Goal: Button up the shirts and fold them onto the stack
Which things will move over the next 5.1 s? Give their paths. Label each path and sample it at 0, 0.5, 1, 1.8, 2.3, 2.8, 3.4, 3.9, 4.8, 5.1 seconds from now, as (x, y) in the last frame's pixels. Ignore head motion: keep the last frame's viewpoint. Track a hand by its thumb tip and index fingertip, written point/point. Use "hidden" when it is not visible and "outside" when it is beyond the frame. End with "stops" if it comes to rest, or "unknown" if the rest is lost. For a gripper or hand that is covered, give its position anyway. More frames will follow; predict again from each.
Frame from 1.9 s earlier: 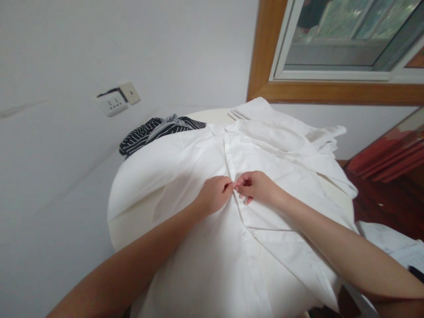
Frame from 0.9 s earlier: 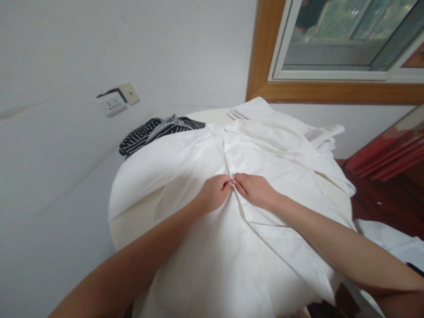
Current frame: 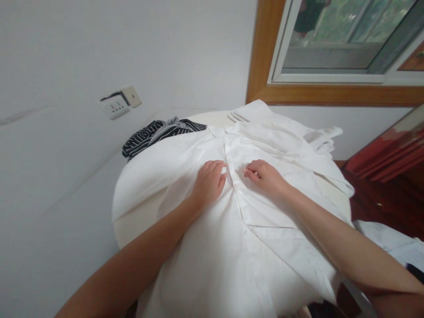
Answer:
left hand: (226, 176)/(227, 170) (221, 171)/(224, 161) (227, 190)/(232, 189) (245, 225)/(242, 227) (241, 225)/(238, 229) (242, 226)/(239, 230) (240, 225)/(240, 229) (242, 221)/(235, 233) (238, 218)/(234, 229) (238, 219)/(235, 229)
right hand: (245, 172)/(245, 179) (238, 181)/(235, 167) (246, 179)/(239, 171) (261, 225)/(261, 227) (251, 227)/(247, 226) (251, 231)/(246, 225) (247, 230)/(246, 226) (248, 226)/(248, 230) (240, 219)/(242, 225) (242, 213)/(251, 227)

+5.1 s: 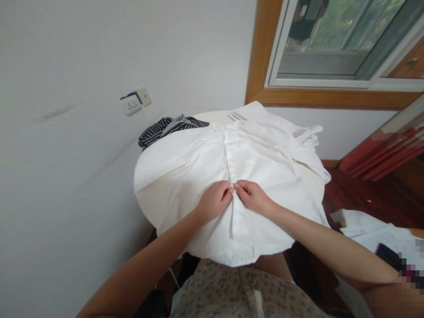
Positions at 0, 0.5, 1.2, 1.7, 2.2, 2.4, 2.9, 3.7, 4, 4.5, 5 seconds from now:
white button-up shirt: (231, 179) (232, 182) (233, 189) (234, 190) (234, 196) (235, 198) (236, 204) (237, 209) (239, 211) stops
left hand: (231, 190)/(229, 197) (220, 179)/(224, 169) (208, 193)/(215, 181) (214, 208)/(222, 191) (206, 197)/(211, 181) (201, 208)/(207, 188) (228, 179)/(230, 167) (217, 181)/(217, 171) (221, 174)/(221, 162) (212, 181)/(212, 169) (216, 166)/(214, 156)
right hand: (234, 186)/(241, 196) (246, 176)/(243, 178) (262, 198)/(252, 188) (268, 194)/(260, 191) (281, 195)/(274, 177) (286, 202)/(278, 183) (238, 176)/(236, 164) (257, 176)/(255, 167) (242, 173)/(243, 160) (259, 185)/(257, 174) (245, 168)/(246, 157)

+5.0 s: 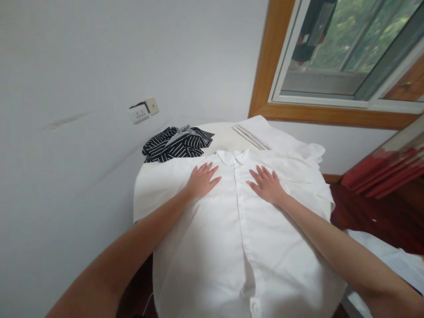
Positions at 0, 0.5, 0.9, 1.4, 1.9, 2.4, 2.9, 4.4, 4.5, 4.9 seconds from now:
white button-up shirt: (242, 230) (238, 224) (237, 222) (237, 223) (237, 222) (236, 224) (237, 224) stops
left hand: (220, 179)/(218, 169) (216, 155)/(210, 154) (215, 152)/(209, 156) (214, 153)/(212, 154) (216, 153)/(211, 155) (223, 159)/(220, 151) (227, 163)/(221, 155) unknown
right hand: (249, 183)/(250, 171) (241, 175)/(246, 173) (245, 150)/(249, 151) (249, 151)/(248, 149) (249, 149)/(248, 145) (241, 154)/(241, 151) (239, 162)/(236, 155) (228, 171)/(227, 164) stops

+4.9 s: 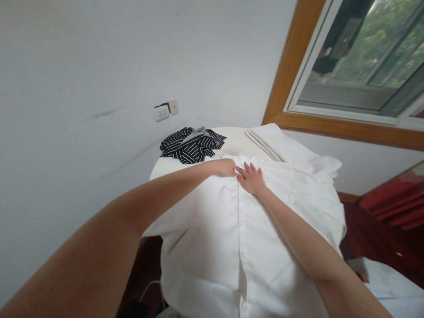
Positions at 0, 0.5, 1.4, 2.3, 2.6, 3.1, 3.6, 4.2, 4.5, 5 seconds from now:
white button-up shirt: (241, 230) (242, 233) (245, 237) (247, 237) (247, 238) (245, 236) (246, 233) (245, 235) stops
left hand: (236, 174)/(231, 176) (194, 183)/(186, 186) (272, 187)/(267, 193) (212, 168)/(214, 166) (216, 161)/(215, 161) (216, 162)/(209, 159) (203, 158)/(201, 157) (199, 213)/(207, 201) (194, 205)/(202, 200) (176, 201)/(183, 194)
right hand: (238, 174)/(237, 166) (238, 174)/(238, 167) (263, 160)/(254, 161) (245, 199)/(247, 197) (209, 192)/(220, 194) (227, 201)/(219, 199) (351, 224)/(337, 227) (342, 233)/(333, 226) (361, 234)/(355, 230) (332, 256)/(336, 263)

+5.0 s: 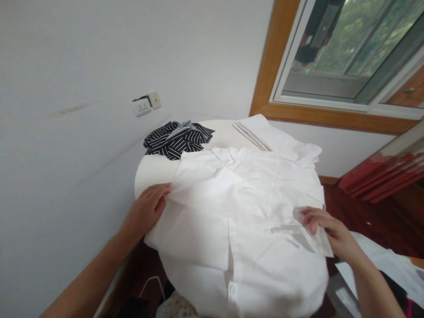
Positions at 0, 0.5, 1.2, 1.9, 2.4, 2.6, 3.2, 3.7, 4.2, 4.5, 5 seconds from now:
white button-up shirt: (236, 224) (236, 225) (235, 224) (235, 221) (234, 220) (234, 221) (233, 223) (233, 219) (228, 205) stops
left hand: (165, 198)/(171, 191) (165, 197)/(178, 187) (187, 157)/(188, 155) (190, 156)/(193, 150) (211, 195)/(216, 181) (208, 191)/(212, 176) (201, 153)/(200, 152) (208, 153)/(205, 152) (197, 131)/(196, 130) (200, 139)/(204, 132) (224, 160)/(225, 152)
right hand: (311, 231)/(315, 237) (309, 245)/(295, 240) (307, 245)/(292, 240) (312, 241)/(297, 235) (260, 230)/(253, 206) (255, 233)/(251, 207) (270, 165)/(267, 164) (245, 151)/(249, 151) (241, 131)/(241, 130) (235, 138)/(234, 138) (230, 154)/(229, 145)

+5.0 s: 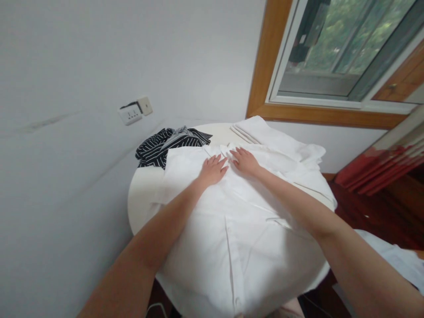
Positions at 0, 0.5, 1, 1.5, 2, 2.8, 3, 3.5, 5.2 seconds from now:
right hand: (233, 161)/(231, 151) (241, 161)/(239, 154) (265, 147)/(266, 149) (269, 150)/(275, 153) (284, 161)/(293, 160) (273, 148)/(279, 150) (280, 152)/(290, 155) (301, 162)/(312, 164) (327, 179)/(325, 180)

